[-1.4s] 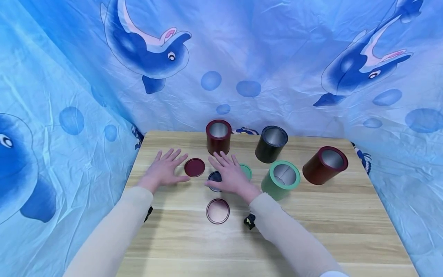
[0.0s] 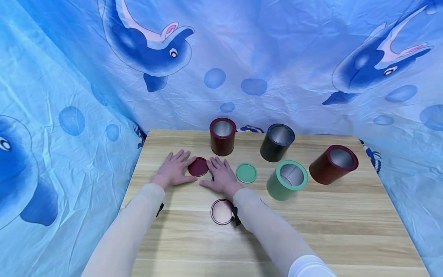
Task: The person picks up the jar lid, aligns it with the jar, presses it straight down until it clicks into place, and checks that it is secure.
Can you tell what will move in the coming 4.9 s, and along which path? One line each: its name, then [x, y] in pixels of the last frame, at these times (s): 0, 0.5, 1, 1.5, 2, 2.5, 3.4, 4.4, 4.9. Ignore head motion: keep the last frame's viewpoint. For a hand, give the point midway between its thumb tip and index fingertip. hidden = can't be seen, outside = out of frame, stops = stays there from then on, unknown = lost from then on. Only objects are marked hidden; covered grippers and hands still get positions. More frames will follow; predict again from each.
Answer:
dark red round lid: [198, 169] [198, 170] [196, 172] [197, 174] [196, 175] [196, 176] [196, 177] [206, 168] [215, 157]

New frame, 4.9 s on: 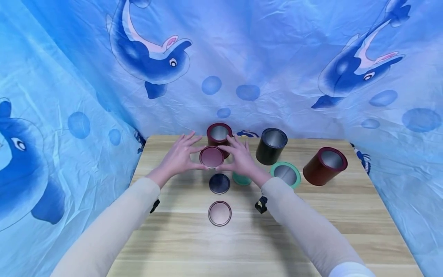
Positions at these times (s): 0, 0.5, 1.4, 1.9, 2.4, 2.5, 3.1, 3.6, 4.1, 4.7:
dark red round lid: [212, 158] [218, 144] [219, 130] [219, 126] [218, 128] [218, 128] [219, 129] [219, 132] stops
left hand: [202, 158] [208, 145] [210, 130] [210, 127] [209, 128] [209, 129] [209, 129] [210, 132] stops
right hand: [213, 158] [219, 145] [219, 129] unknown

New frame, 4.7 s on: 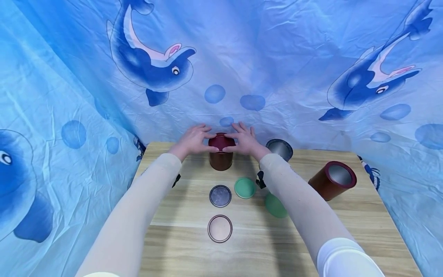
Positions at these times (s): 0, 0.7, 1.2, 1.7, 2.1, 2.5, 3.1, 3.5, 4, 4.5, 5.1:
left hand: [213, 142] [214, 142] [214, 142] [214, 142] [214, 141] [214, 138] [210, 147] [205, 158] [207, 172] [207, 185] [210, 191]
right hand: [220, 142] [220, 142] [220, 142] [220, 142] [221, 141] [221, 140] [220, 153] [220, 164] [221, 176] [222, 184] [220, 191]

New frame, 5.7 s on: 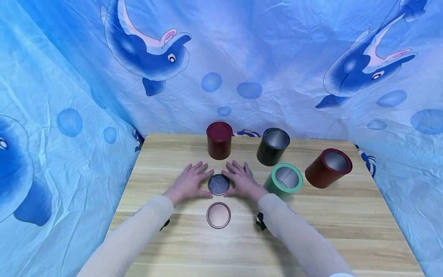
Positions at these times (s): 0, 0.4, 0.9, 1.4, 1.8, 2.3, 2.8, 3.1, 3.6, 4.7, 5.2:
black round lid: [219, 185] [219, 185] [219, 185] [219, 185] [219, 184] [219, 184] [217, 180] [216, 177] [218, 171] [238, 157] [245, 152]
left hand: [209, 184] [209, 186] [210, 186] [210, 186] [210, 187] [210, 186] [207, 182] [206, 179] [207, 172] [229, 157] [238, 151]
right hand: [218, 184] [219, 186] [218, 186] [218, 185] [218, 185] [218, 185] [216, 181] [216, 178] [218, 171] [240, 158] [248, 152]

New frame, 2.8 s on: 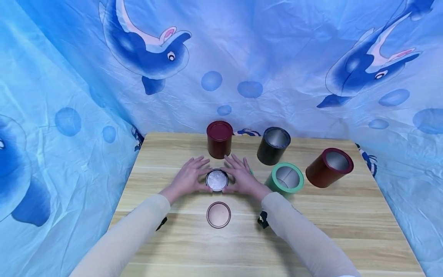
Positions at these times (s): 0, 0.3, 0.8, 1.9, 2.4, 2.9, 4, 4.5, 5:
black round lid: [217, 180] [216, 177] [218, 171] [239, 157] [246, 152] [255, 149] [273, 143] [276, 141] [277, 140]
left hand: [208, 182] [206, 179] [208, 172] [229, 157] [238, 151] [246, 148] [265, 142] [267, 140] unknown
right hand: [217, 180] [216, 178] [218, 171] [240, 158] [248, 152] [258, 149] [276, 142] [279, 141] [280, 139]

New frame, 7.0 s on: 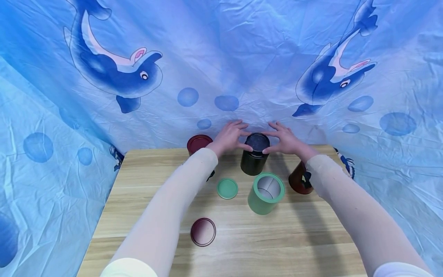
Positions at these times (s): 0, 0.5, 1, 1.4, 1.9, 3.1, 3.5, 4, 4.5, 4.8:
right hand: [260, 142] [260, 146] [259, 147] [259, 147] [258, 147] [258, 148] [259, 147] [258, 145] [249, 151] [240, 160]

